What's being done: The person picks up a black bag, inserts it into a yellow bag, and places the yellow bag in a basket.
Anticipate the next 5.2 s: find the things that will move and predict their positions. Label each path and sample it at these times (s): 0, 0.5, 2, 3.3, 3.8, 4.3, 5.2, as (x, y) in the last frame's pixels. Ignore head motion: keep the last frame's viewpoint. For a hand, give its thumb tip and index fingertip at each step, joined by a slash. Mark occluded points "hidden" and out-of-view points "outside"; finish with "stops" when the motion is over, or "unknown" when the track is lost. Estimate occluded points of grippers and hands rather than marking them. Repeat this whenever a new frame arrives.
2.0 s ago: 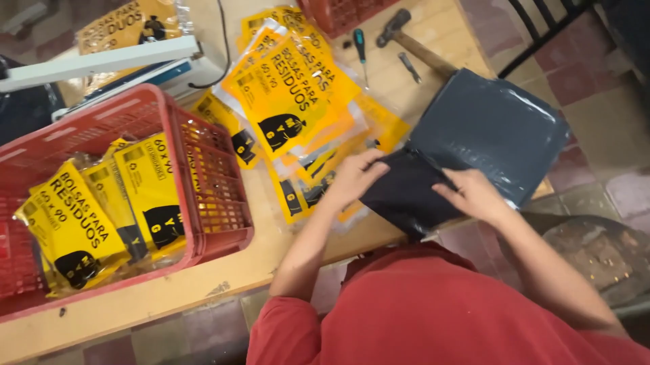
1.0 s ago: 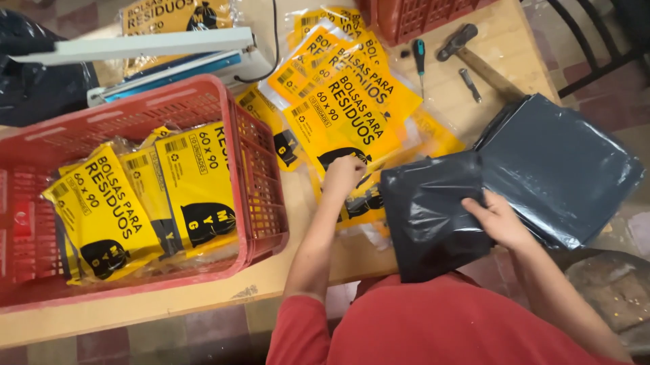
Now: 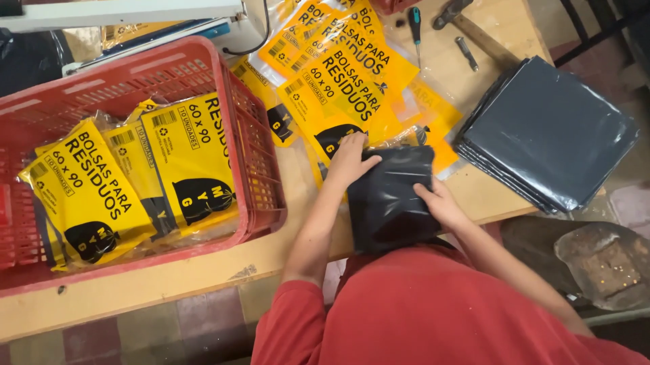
folded black bag: (393, 199) (382, 188) (370, 198) (388, 211) (365, 200) (300, 171) hidden
yellow printed bag: (335, 106) (327, 99) (323, 119) (356, 150) (375, 176) (278, 108) (152, 153)
left hand: (377, 158)/(367, 145) (350, 142)/(352, 128) (310, 186)/(303, 187) (347, 229)/(348, 232) (297, 199)/(310, 219) (192, 169)/(190, 133) (411, 157)/(418, 170)
right hand: (415, 181)/(411, 175) (390, 157)/(395, 143) (404, 150)/(403, 153) (424, 179)/(426, 181) (445, 154)/(448, 157) (453, 178)/(438, 171) (493, 181)/(495, 174)

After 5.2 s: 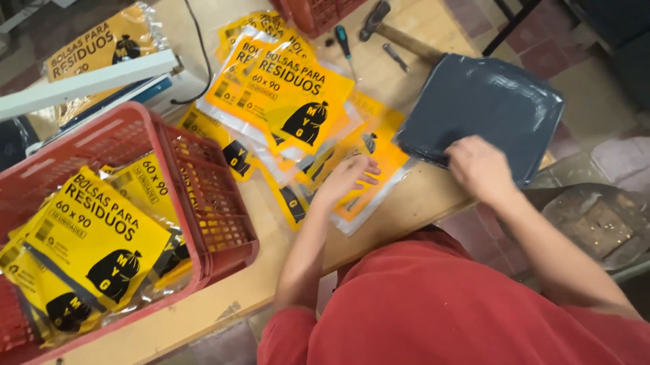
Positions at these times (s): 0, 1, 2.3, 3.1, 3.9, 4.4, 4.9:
folded black bag: (482, 117) (391, 167) (395, 176) (383, 170) (366, 176) (359, 181) (371, 206)
yellow printed bag: (291, 98) (286, 90) (301, 100) (297, 94) (298, 95) (298, 105) (334, 167)
left hand: (365, 156)/(377, 165) (305, 126)/(306, 122) (330, 147)/(331, 147) (318, 146)/(316, 141) (321, 137)/(321, 136) (315, 156)/(316, 147) (335, 237)/(331, 225)
right hand: (453, 161)/(452, 154) (411, 158)/(406, 162) (416, 157)/(415, 163) (403, 153)/(401, 155) (372, 159)/(371, 150) (363, 123)/(375, 120) (392, 166)/(396, 164)

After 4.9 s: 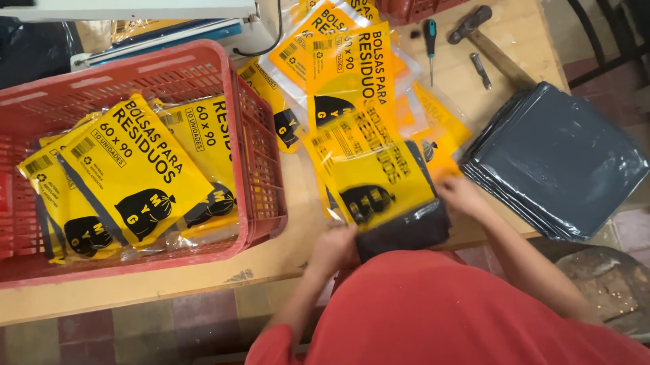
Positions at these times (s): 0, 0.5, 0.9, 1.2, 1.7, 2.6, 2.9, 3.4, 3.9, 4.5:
folded black bag: (401, 223) (384, 202) (352, 163) hidden hidden hidden hidden hidden hidden hidden
yellow printed bag: (371, 170) (384, 176) (334, 98) (128, 144) (184, 163) stops
folded black bag: hidden hidden hidden (527, 152) (572, 164) (426, 203) (420, 203) (428, 192) (468, 181) (439, 182)
yellow printed bag: (350, 73) (350, 73) (350, 73) (350, 73) (350, 73) (350, 73) (350, 73) (366, 77) (384, 80) (375, 81)
left hand: (356, 243)/(356, 230) (359, 234)/(305, 196) (248, 157)/(260, 116) (68, 207)/(100, 167) (411, 212)/(418, 210) (408, 171)/(393, 164) (387, 160)/(380, 166) (353, 136)/(351, 130) (379, 147)/(384, 140) (383, 141)/(381, 131)
right hand: (434, 189)/(437, 188) (457, 142)/(453, 151) (453, 181)/(446, 163) (489, 185)/(508, 154) (519, 180)/(520, 178) (442, 189)/(445, 180) (428, 181)/(433, 167) (447, 180)/(441, 172) (501, 176)/(500, 177) (468, 176)/(467, 174)

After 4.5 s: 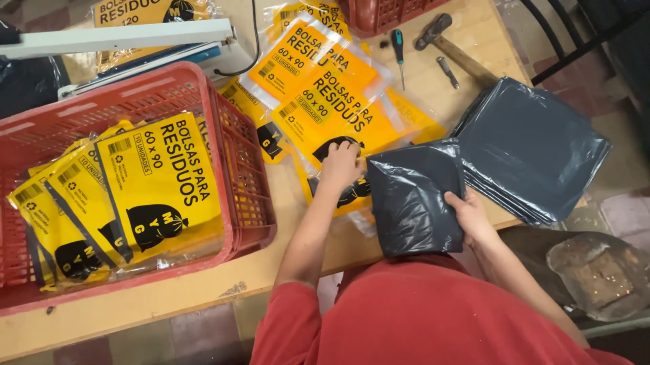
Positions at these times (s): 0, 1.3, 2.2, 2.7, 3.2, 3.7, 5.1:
folded black bag: (416, 200) (393, 190) (360, 205) (370, 261) hidden hidden hidden
yellow printed bag: (333, 117) (337, 109) (308, 131) (336, 212) (342, 249) (29, 179) (76, 220)
folded black bag: hidden hidden (495, 162) (495, 162) (495, 162) hidden (470, 206)
left hand: (360, 163)/(357, 153) (355, 155)/(357, 156) (325, 196)/(316, 186) (331, 289)/(331, 287) (364, 302)/(313, 262) outside (435, 179)/(414, 158)
right hand: (443, 191)/(443, 189) (413, 183)/(414, 178) (369, 138)/(373, 143) (403, 234)/(406, 232) (377, 250)/(393, 278) (452, 153)/(456, 157) (440, 238)/(443, 218)

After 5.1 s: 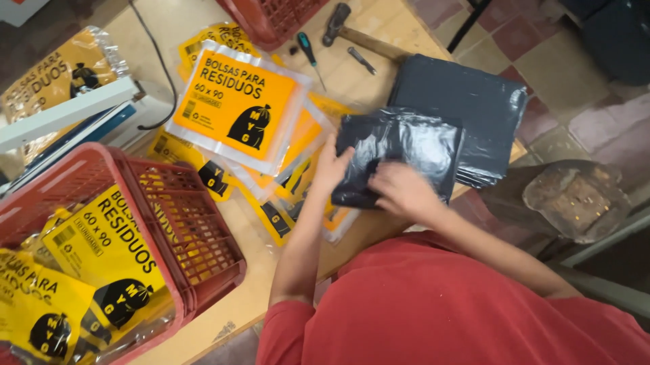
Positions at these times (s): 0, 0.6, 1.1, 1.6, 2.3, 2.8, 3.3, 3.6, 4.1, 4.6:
folded black bag: (398, 160) (359, 177) (343, 161) (262, 60) (391, 154) (372, 186) (339, 194) (331, 192) stops
yellow printed bag: (237, 104) (228, 97) (219, 86) (252, 124) (262, 139) (264, 128) (265, 122) (263, 124) (270, 121) (301, 116)
left hand: (357, 145)/(336, 131) (275, 137)/(262, 132) (242, 112)/(246, 113) (285, 168)/(289, 170) (297, 171)/(299, 167) (301, 157)/(304, 161) (301, 158)/(300, 157) (277, 185)/(266, 183) (269, 199)/(262, 202) (273, 209)/(269, 209)
right hand: (375, 199)/(371, 180) (373, 161)/(369, 157) (352, 139)/(342, 127) (275, 74)/(278, 70) (409, 136)/(404, 126) (391, 166)/(385, 157) (341, 178)/(338, 161) (338, 128)/(347, 119) (338, 133)/(340, 134) (361, 150)/(363, 151)

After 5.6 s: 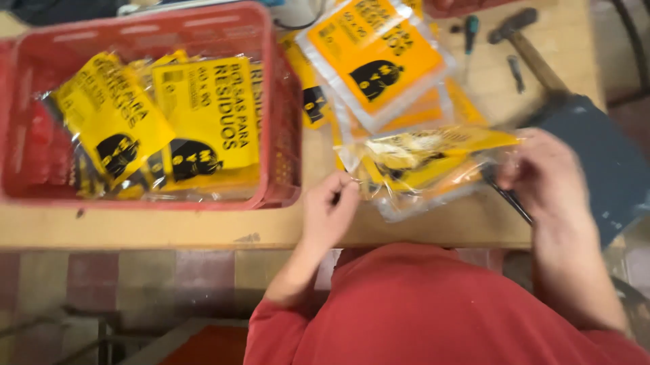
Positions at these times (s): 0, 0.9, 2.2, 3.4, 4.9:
yellow printed bag: (427, 157) (165, 28) (226, 119) stops
folded black bag: (604, 162) hidden (505, 194) (445, 195) (464, 207)
yellow printed bag: (374, 53) (374, 53) (374, 53) (422, 51) (425, 90)
left hand: (352, 185)/(350, 200) (33, 61)/(8, 51) (455, 149)/(447, 164) (394, 105)/(397, 108) (409, 152)/(410, 153)
right hand: (515, 149)/(511, 146) (473, 130)/(464, 106) (464, 212)/(465, 213) (475, 190)/(467, 187) (500, 196)/(493, 198)

